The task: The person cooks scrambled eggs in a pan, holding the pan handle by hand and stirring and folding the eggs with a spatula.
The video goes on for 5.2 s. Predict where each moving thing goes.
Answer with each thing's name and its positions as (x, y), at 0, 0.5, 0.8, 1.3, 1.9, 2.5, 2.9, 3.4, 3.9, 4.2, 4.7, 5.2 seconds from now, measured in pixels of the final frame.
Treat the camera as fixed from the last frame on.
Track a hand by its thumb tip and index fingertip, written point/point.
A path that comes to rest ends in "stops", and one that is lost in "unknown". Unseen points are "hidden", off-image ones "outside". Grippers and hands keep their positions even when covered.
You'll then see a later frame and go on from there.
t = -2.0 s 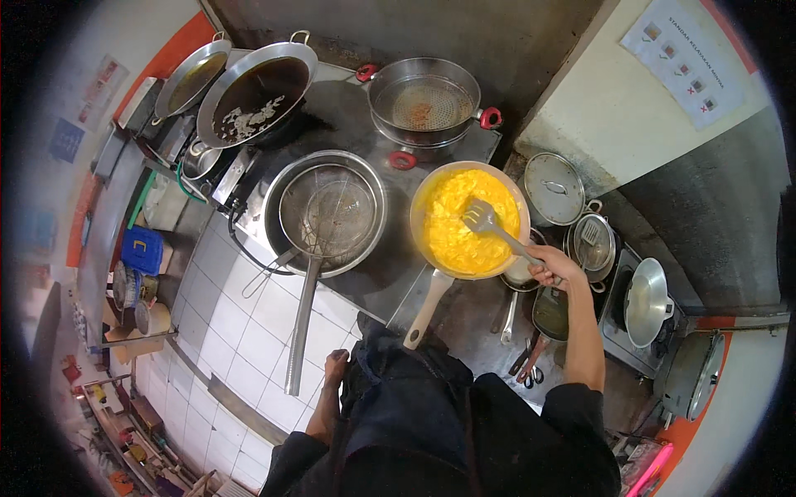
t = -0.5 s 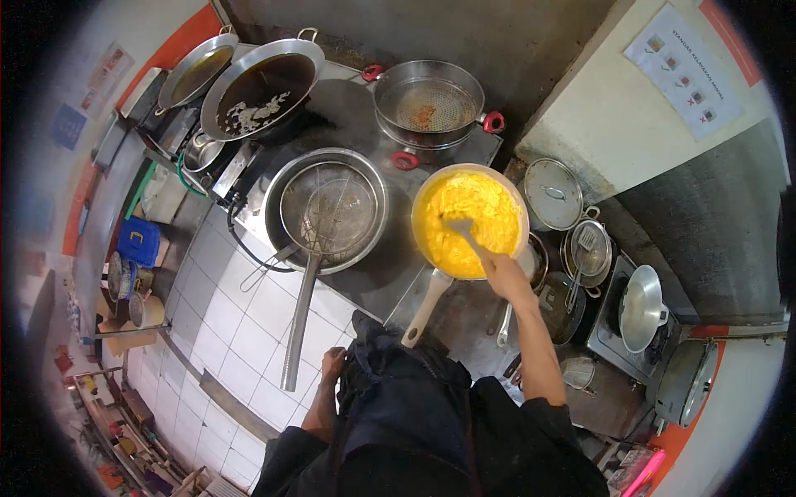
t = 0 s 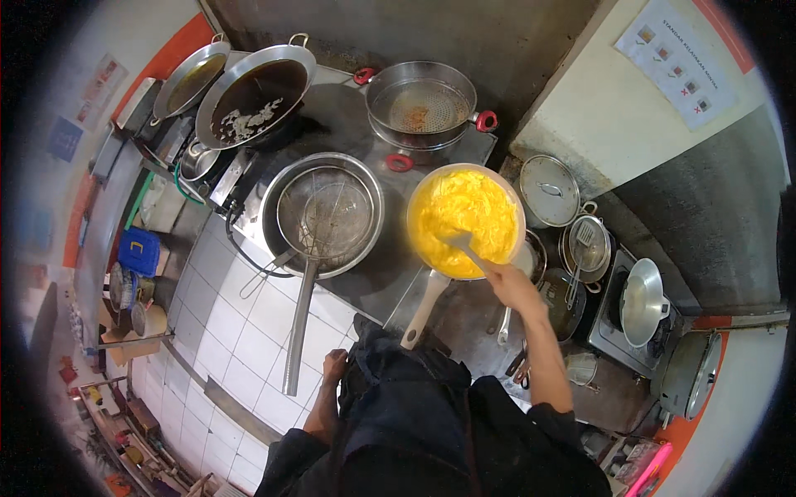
grey slotted spatula: (473, 255) (471, 248) (506, 244) (523, 218) (474, 227) (504, 191) (523, 240) (487, 260) (479, 224) (505, 258) (465, 242) (460, 219)
left hand: (349, 355)/(347, 351) (346, 351)/(346, 352) (345, 350)/(346, 350) (345, 350)/(344, 350) (347, 356)/(347, 353) (349, 356)/(347, 353) (346, 354)/(346, 353) (344, 357)/(345, 355) (343, 356)/(342, 354) (338, 362)/(337, 361) (337, 364)/(335, 364) (340, 348)/(339, 348)
right hand: (491, 271)/(487, 260) (488, 267)/(486, 257) (509, 265)/(509, 251) (532, 241)/(532, 233) (501, 239)/(485, 224) (524, 208)/(522, 201) (540, 237)/(547, 234) (507, 256)/(506, 265) (506, 236)/(494, 242) (540, 254)/(528, 252) (499, 250)/(487, 245) (474, 236)/(468, 232)

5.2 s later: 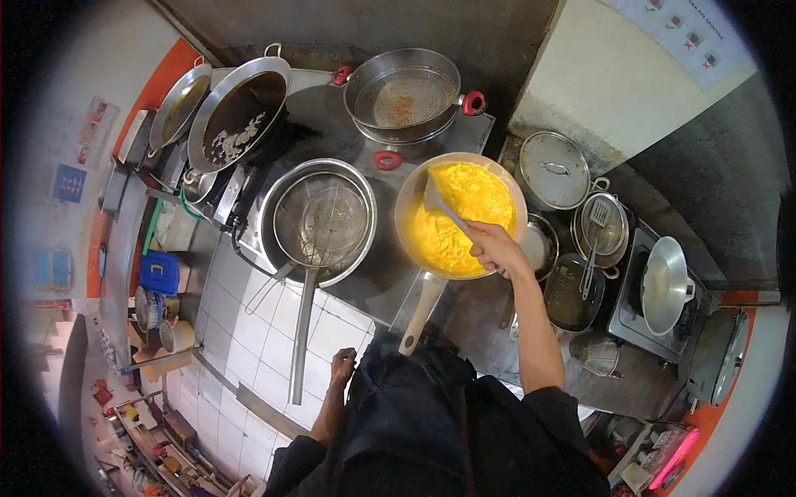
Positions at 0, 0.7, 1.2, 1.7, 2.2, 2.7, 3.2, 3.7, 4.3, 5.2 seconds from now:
grey slotted spatula: (451, 215) (499, 256) (478, 193) (524, 243) (473, 246) (483, 255) (519, 220) (470, 227) (520, 225) (518, 244)
right hand: (467, 233)/(463, 227) (511, 280)/(507, 278) (501, 221)/(495, 203) (539, 251)/(542, 259) (487, 251)/(484, 258) (508, 281)/(501, 258) (534, 235)/(533, 224) (497, 260)/(492, 239) (532, 249)/(536, 234) (535, 285)/(535, 264)

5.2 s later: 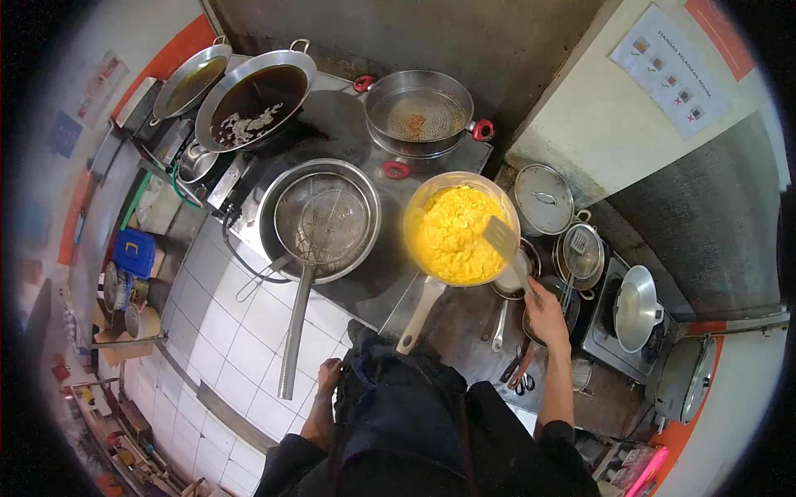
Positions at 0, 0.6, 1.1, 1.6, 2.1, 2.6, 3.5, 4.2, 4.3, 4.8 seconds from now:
grey slotted spatula: (512, 257) (463, 227) (513, 257) (472, 218) (492, 275) (479, 264) (466, 238) (487, 261) (497, 253) (510, 252)
right hand: (527, 294)/(526, 277) (489, 253)/(484, 235) (523, 292)/(526, 275) (490, 250)/(488, 233) (507, 306)/(505, 289) (496, 287)/(494, 274) (478, 268)/(477, 255) (500, 287)/(499, 270) (506, 282)/(505, 264) (506, 294)/(509, 279)

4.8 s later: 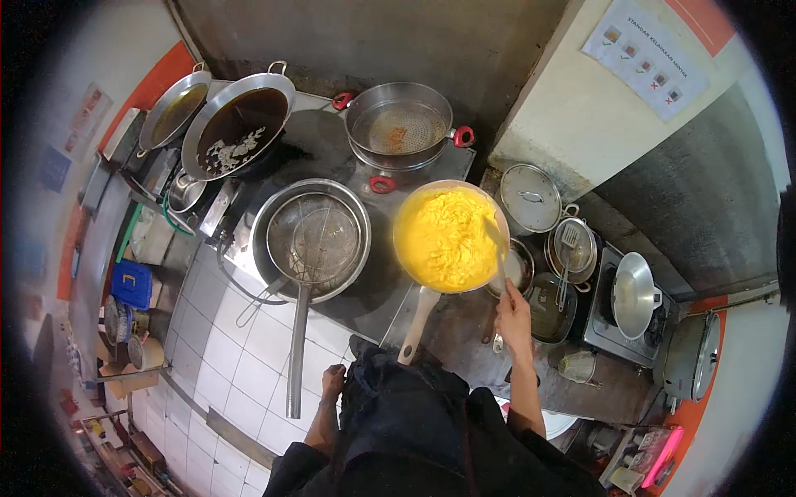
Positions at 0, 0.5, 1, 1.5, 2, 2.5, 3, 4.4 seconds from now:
grey slotted spatula: (500, 255) (470, 232) (472, 258) (504, 238) (474, 279) (450, 245) (464, 281) (507, 259)
right hand: (500, 297)/(502, 282) (481, 247)/(481, 237) (502, 275)/(492, 260) (520, 240)/(518, 234) (490, 277)/(489, 284) (470, 264)/(463, 271) (491, 290)/(482, 289) (510, 267)/(512, 257)

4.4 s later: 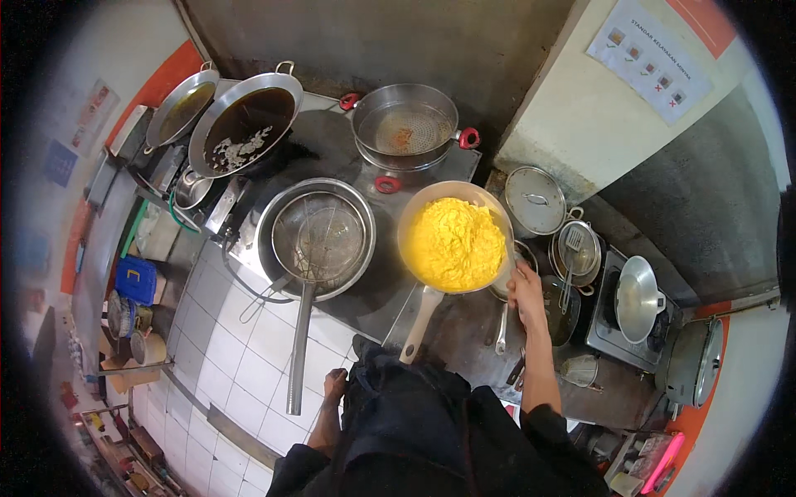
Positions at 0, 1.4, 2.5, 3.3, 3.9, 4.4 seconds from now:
grey slotted spatula: (511, 261) (496, 258) (474, 239) (484, 263) (494, 249) (510, 245)
right hand: (514, 269)/(516, 259) (502, 279)/(498, 264) (483, 264)/(483, 254) (493, 282)/(489, 270) (500, 268)/(495, 255) (524, 273)/(520, 264)

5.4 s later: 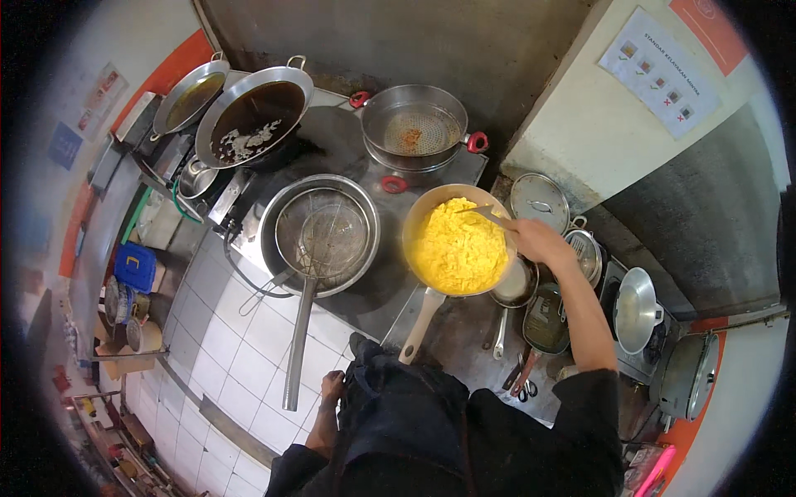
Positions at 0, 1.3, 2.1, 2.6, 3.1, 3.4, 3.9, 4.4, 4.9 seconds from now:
grey slotted spatula: (495, 219) (464, 269) (463, 273) (472, 238) (514, 257) (489, 228) (495, 284) (473, 272) (484, 271)
right hand: (516, 234)/(504, 222) (477, 273)/(467, 275) (479, 279)/(471, 276) (487, 257)/(480, 259) (521, 286)/(521, 274) (497, 239)/(493, 234) (503, 303)/(499, 288) (487, 288)/(485, 285) (493, 286)/(488, 275)

